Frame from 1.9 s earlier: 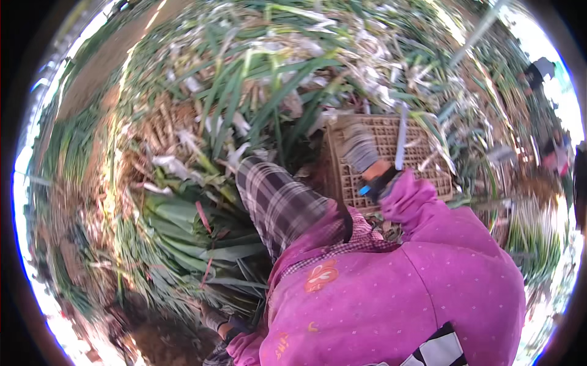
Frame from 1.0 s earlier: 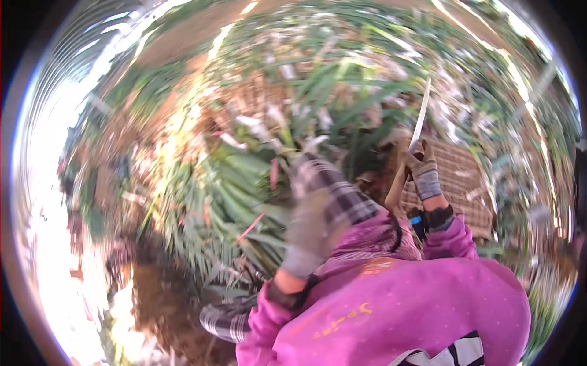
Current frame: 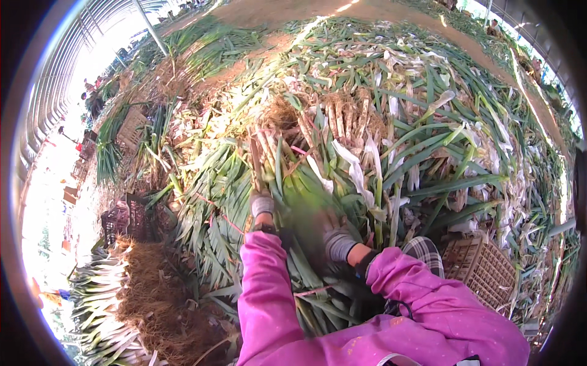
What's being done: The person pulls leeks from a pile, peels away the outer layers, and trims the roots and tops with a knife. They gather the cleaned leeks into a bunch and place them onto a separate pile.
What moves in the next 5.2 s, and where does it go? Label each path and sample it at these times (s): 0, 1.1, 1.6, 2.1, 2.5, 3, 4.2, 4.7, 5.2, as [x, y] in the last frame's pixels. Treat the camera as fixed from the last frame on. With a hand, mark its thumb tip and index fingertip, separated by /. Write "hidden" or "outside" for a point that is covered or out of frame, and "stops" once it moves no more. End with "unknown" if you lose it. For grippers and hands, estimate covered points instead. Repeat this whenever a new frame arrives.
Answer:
long knife with wooden handle: [257, 169] [272, 265] [249, 173] [171, 240] outside [310, 350] [498, 293] [487, 312] [509, 345]
pink binding string: [314, 292] [314, 292] [314, 292] [314, 292] [308, 289] [314, 276] [395, 277] stops
left hand: [266, 185]/[260, 189] [272, 289]/[280, 292] [258, 208]/[258, 198] [191, 259]/[187, 253] outside outside/[311, 364] [369, 334]/[357, 314] [307, 312]/[298, 306] outside
right hand: [322, 245]/[315, 215] [322, 259]/[324, 222] [313, 271]/[310, 229] [313, 266]/[313, 228] [319, 268]/[314, 263] [330, 256]/[332, 254] [473, 287]/[465, 275] [468, 299]/[467, 291] [421, 328]/[410, 314]

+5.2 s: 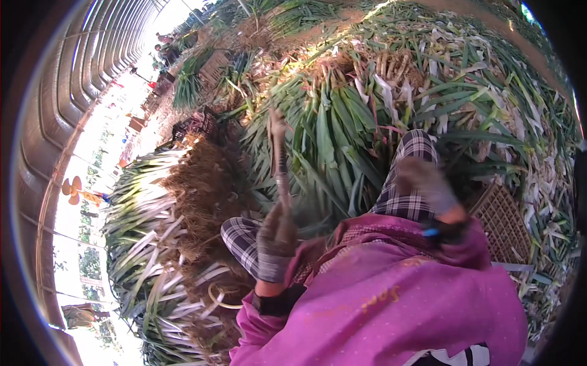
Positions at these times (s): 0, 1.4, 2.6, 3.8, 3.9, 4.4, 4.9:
air peeling gun with hose: [280, 151] [355, 212] [323, 135] [322, 117] [323, 128] [313, 107] [327, 121]
large bundle of unpeeled leeks: [339, 128] [354, 129] [326, 107] stops
small bunch of thick leeks: hidden hidden [337, 118] [344, 122] [342, 120] [334, 121] [350, 114]
left hand: [291, 217]/[289, 204] [350, 193]/[344, 184] [328, 152]/[325, 143] [321, 129]/[319, 120] [315, 144]/[314, 133] [312, 113]/[310, 110] [323, 133]/[323, 126]
right hand: [407, 178]/[398, 165] [386, 177]/[377, 159] [337, 131]/[345, 129] [346, 137]/[352, 138] [346, 130]/[350, 134] [338, 138]/[343, 140] [354, 126]/[357, 126]

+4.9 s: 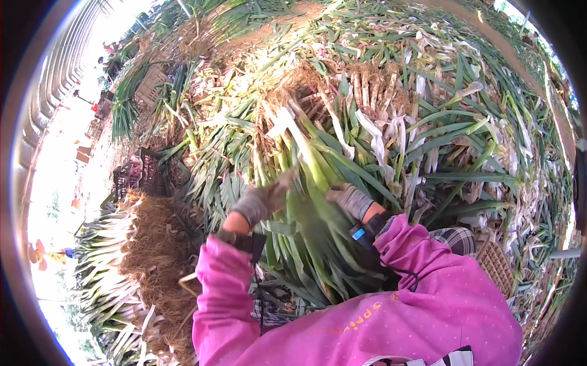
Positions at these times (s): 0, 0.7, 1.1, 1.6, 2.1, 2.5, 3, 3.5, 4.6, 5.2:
air peeling gun with hose: [284, 181] [332, 208] [346, 215] [349, 210] [337, 205] [313, 197] [327, 183] [319, 147] [288, 180] [295, 169]
small bunch of thick leeks: [316, 174] [364, 165] [377, 176] [370, 181] [362, 181] [352, 183] [363, 180] [359, 184] [426, 162] [321, 153]
left hand: [282, 203]/[279, 187] [328, 237]/[311, 209] [340, 242]/[328, 221] [354, 235]/[349, 219] [345, 234]/[323, 207] [320, 224]/[301, 200] [333, 208]/[312, 187] [323, 163]/[321, 151] [294, 201]/[280, 188] [296, 190]/[292, 173]
right hand: [325, 195]/[327, 188] [360, 179]/[362, 163] [376, 183]/[373, 176] [370, 185]/[369, 179] [358, 190]/[357, 183] [355, 197]/[352, 191] [364, 194]/[362, 187] [363, 202]/[360, 197] [441, 146]/[421, 138] [312, 154]/[313, 155]

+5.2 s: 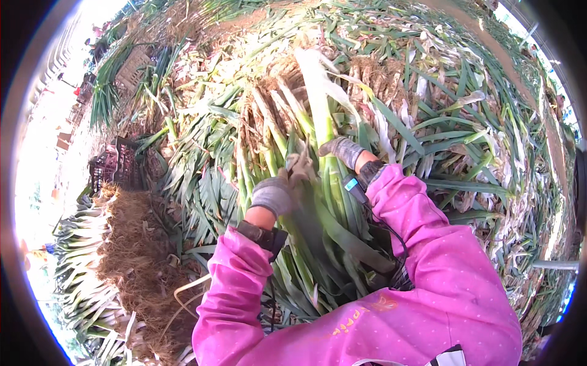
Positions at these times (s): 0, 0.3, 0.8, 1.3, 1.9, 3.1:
air peeling gun with hose: [299, 167] [292, 155] [283, 134] [307, 143] [296, 152] [289, 177]
small bunch of thick leeks: [328, 151] [329, 152] [330, 166] [353, 186] [365, 206] [379, 209]
left hand: [299, 190]/[294, 170] [293, 174]/[289, 159] [285, 141]/[283, 134] [315, 158]/[300, 145] [302, 169]/[304, 157] [324, 195]/[308, 172]
right hand: [318, 151]/[318, 152] [321, 156]/[320, 157] [330, 195]/[325, 193] [349, 215]/[346, 212] [356, 238]/[354, 231] [365, 246]/[361, 239]

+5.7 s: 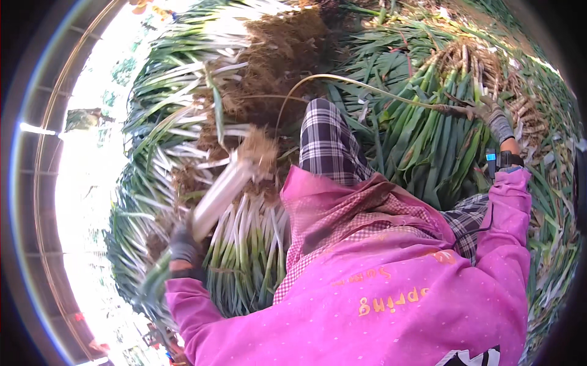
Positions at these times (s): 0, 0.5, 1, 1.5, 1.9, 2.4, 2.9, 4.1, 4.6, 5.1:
air peeling gun with hose: [463, 111] [461, 112] [461, 101] [459, 112] [443, 99] [472, 120] [471, 124] [474, 111] [461, 111] [463, 96]
loose green leek leaves: hidden hidden [479, 148] [445, 155] [544, 203] [560, 189] stops
slender leek: hidden hidden hidden [499, 104] [499, 104] [486, 110] [489, 109] [487, 110] hidden hidden
left hand: [196, 236]/[188, 210] [388, 75]/[393, 67] [451, 118]/[449, 98] [441, 128]/[446, 107] [430, 118]/[431, 93] [462, 129]/[465, 121] [458, 134]/[464, 124] [458, 117]/[463, 110] [456, 133]/[466, 123] [462, 106]/[471, 103]
right hand: [476, 106]/[479, 94] [477, 136]/[478, 134] [485, 127]/[487, 128] [458, 139]/[474, 142] [571, 165]/[570, 170] [465, 132]/[477, 133] [478, 136]/[478, 134] [469, 132]/[476, 132] [475, 141]/[474, 143] [462, 126]/[461, 127]

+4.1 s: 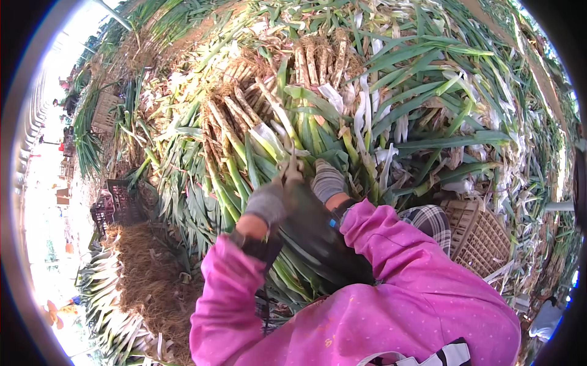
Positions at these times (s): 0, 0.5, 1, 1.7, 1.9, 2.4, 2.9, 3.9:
air peeling gun with hose: [291, 171] [281, 202] [267, 167] [297, 179] [284, 166] [293, 182] [292, 191] [255, 203]
slender leek: [297, 142] hidden hidden [330, 206] [324, 217] [337, 216] [339, 215] [357, 110]
left hand: [288, 204]/[283, 185] [303, 225]/[299, 195] [278, 175]/[281, 155] [302, 203]/[289, 192] [294, 183]/[295, 165] [307, 204]/[290, 201] [301, 213]/[286, 202] [265, 232]/[250, 216]
right hand: [311, 172]/[316, 160] [325, 166]/[326, 167] [301, 167]/[301, 167] [339, 235]/[345, 216] [338, 249]/[343, 229] [340, 242]/[341, 225] [350, 249]/[347, 230] [340, 131]/[346, 126]

